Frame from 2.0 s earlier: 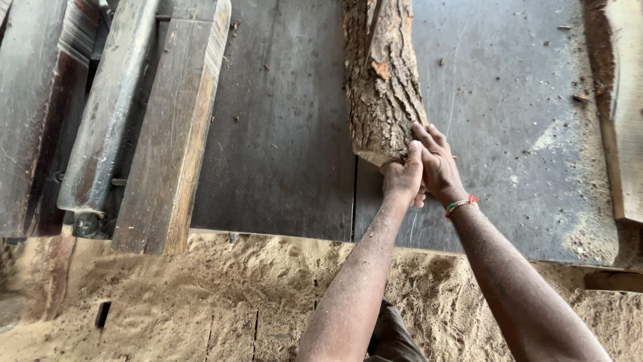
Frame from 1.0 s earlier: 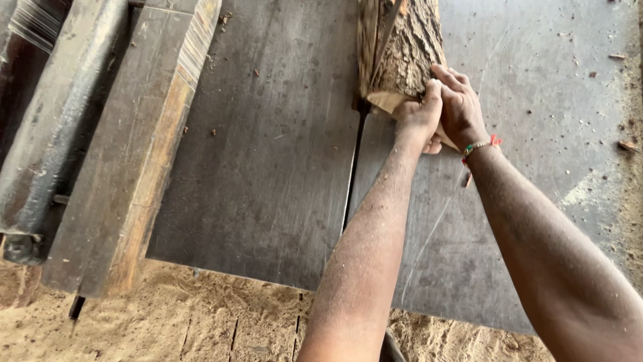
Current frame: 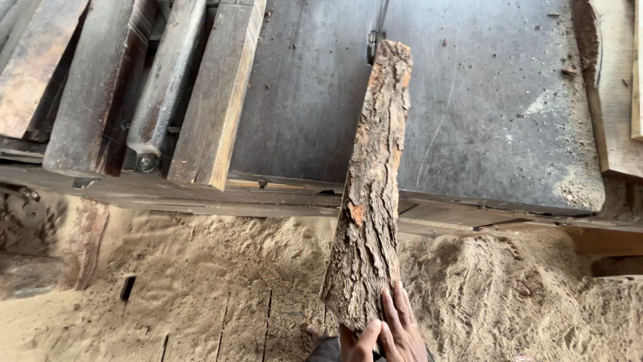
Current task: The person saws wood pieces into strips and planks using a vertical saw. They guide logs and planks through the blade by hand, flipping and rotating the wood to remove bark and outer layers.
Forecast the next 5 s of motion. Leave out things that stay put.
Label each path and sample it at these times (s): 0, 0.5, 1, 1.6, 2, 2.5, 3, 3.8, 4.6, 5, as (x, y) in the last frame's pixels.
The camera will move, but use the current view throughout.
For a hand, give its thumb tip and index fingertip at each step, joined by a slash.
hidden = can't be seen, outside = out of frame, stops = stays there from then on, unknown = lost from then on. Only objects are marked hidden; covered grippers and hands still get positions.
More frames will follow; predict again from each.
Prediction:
bark-covered log piece: (372, 186) (385, 132) (387, 79) (382, 54) (380, 40) (378, 30) (402, 63) (356, 164) (362, 64) (358, 48)
left hand: (373, 316)/(354, 299) (404, 243)/(407, 240) (407, 164)/(411, 185) (404, 112)/(406, 131) (406, 78)/(413, 106) (396, 45)/(407, 73) (406, 148)/(396, 162) (310, 257)/(303, 248) (342, 115)/(327, 110) (339, 75)/(323, 72)
right hand: (383, 320)/(387, 289) (414, 243)/(411, 221) (417, 163)/(419, 147) (410, 113)/(406, 99) (405, 91)/(401, 78) (396, 62)/(393, 48) (409, 151)/(410, 134) (343, 330)/(352, 260) (365, 172)/(372, 118) (360, 139)/(378, 111)

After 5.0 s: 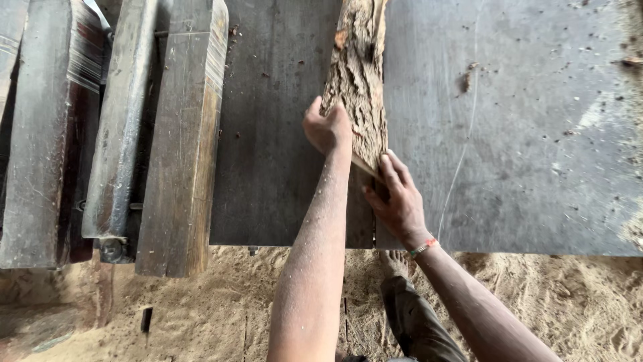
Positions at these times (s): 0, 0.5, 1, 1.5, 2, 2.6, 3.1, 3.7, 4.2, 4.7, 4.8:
bark-covered log piece: (357, 70) (353, 38) (356, 16) (352, 94) (377, 163) (375, 89) (374, 63) (372, 45) outside stops
left hand: (334, 106)/(314, 99) (331, 42)/(311, 41) (337, 4)/outside (339, 144)/(319, 134) (368, 252)/(364, 236) (349, 137)/(357, 136) (336, 94)/(344, 100) (333, 74)/(336, 80) (331, 114)/(333, 119) (338, 132)/(336, 134) (341, 133)/(337, 135)
right hand: (366, 189)/(386, 154) (367, 185)/(377, 161) (368, 181)/(377, 159) (395, 184)/(405, 154) (421, 279)/(426, 241) (414, 165)/(412, 147) (415, 113)/(408, 105) (413, 71)/(408, 65) (421, 20)/(427, 6) (596, 175)/(629, 158) (638, 180)/outside

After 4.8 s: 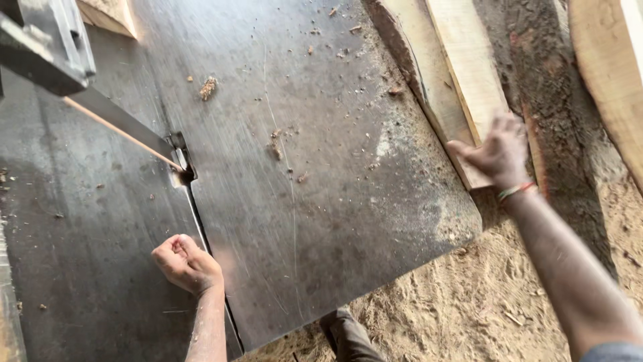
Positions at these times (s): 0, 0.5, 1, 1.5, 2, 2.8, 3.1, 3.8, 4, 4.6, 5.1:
pale wooden plank: (467, 65) (421, 67) (284, 291) outside (129, 345) (80, 198) (69, 235) (161, 353) (137, 280) (118, 172) outside
left hand: (182, 238)/(180, 240) (202, 228)/(202, 236) outside outside outside (136, 245)/(133, 226) (173, 275)/(152, 264) outside/(280, 356) (261, 306)/(249, 301) (195, 195)/(188, 194) (227, 346)/(222, 336)
right hand: (452, 149)/(498, 115) (396, 146)/(446, 103) outside/(350, 322) outside outside (145, 243)/(138, 211) (170, 277)/(165, 246) (311, 360)/(305, 330) (273, 279)/(269, 255) (217, 177)/(211, 158) (234, 330)/(241, 292)

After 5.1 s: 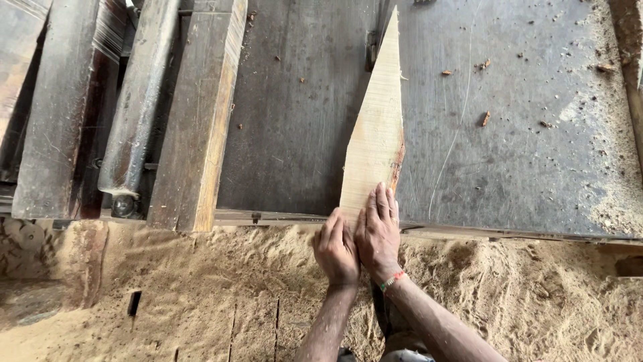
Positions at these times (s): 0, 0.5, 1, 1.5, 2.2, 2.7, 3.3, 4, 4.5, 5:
pale wooden plank: (376, 131) (366, 39) (357, 14) outside outside outside hidden hidden hidden hidden
bark-edged wooden slab: (632, 60) (632, 60) (632, 60) (632, 60) outside (565, 145) (434, 318) (308, 204) (329, 242) (387, 262)
left hand: (344, 221)/(340, 214) (340, 123)/(337, 125) (331, 82)/(329, 78) (321, 104)/(318, 100) (355, 161)/(350, 160) (416, 242)/(397, 242) (256, 347)/(235, 356) (234, 294)/(205, 303) (313, 281)/(305, 274) (383, 354)/(354, 344)
right hand: (357, 213)/(375, 190) (369, 127)/(378, 109) (367, 104)/(384, 85) (415, 161)/(415, 141) (590, 194)/(642, 160) (440, 283)/(486, 256) (326, 317)/(383, 270) (283, 154)/(334, 134) (331, 209)/(366, 162) (412, 352)/(434, 320)

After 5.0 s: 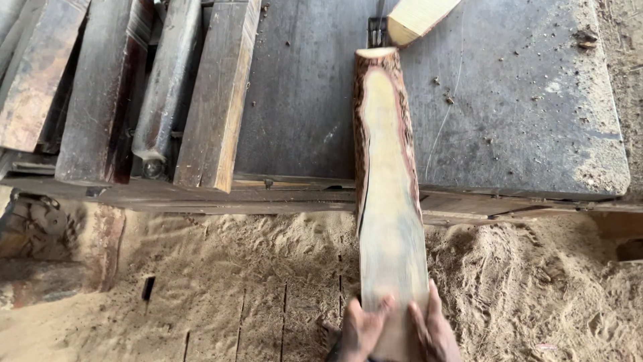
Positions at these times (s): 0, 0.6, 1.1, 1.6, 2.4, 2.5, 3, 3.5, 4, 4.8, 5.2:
bark-edged wooden slab: (387, 186) (390, 130) (390, 96) (391, 75) (392, 49) (393, 43) (391, 31) (395, 20) outside (426, 28) (404, 73)
left hand: (389, 303)/(362, 304) (390, 224)/(365, 211) (381, 166)/(367, 158) (373, 144)/(367, 136) (372, 100)/(371, 94) (372, 92)/(371, 87) (361, 62)/(362, 60) (355, 61)/(357, 61) (365, 122)/(368, 125) (397, 85)/(383, 85) (387, 167)/(378, 166)
right hand: (416, 303)/(436, 278) (416, 218)/(435, 205) (411, 159)/(427, 152) (412, 149)/(430, 135) (414, 99)/(428, 87) (414, 94)/(428, 83) (411, 60)/(422, 49) (409, 12)/(420, 2) (438, 56)/(433, 44) (428, 39)/(451, 25) (399, 148)/(426, 134)

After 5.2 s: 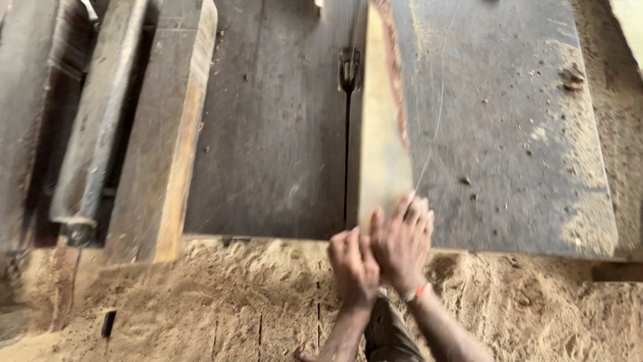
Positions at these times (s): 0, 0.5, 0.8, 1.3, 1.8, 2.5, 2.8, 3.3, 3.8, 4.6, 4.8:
bark-edged wooden slab: (385, 126) (345, 215) (347, 182) (347, 123) (343, 103) (340, 80) (335, 69) (335, 61) (354, 139) (354, 122) (354, 98)
left hand: (366, 237)/(356, 228) (304, 342)/(289, 318) (317, 293)/(300, 285) (330, 186)/(318, 195) (328, 146)/(314, 152) (324, 90)/(312, 101) (319, 68)/(310, 83) (320, 55)/(311, 68) (349, 197)/(346, 206) (336, 168)/(337, 175) (333, 137)/(335, 147)
right hand: (379, 211)/(410, 192) (323, 317)/(357, 284) (334, 269)/(363, 242) (344, 188)/(370, 157) (343, 205)/(365, 166) (346, 161)/(354, 142) (344, 155)/(356, 132) (330, 155)/(344, 127) (384, 202)/(391, 175) (381, 173)/(382, 159) (381, 139)/(380, 129)

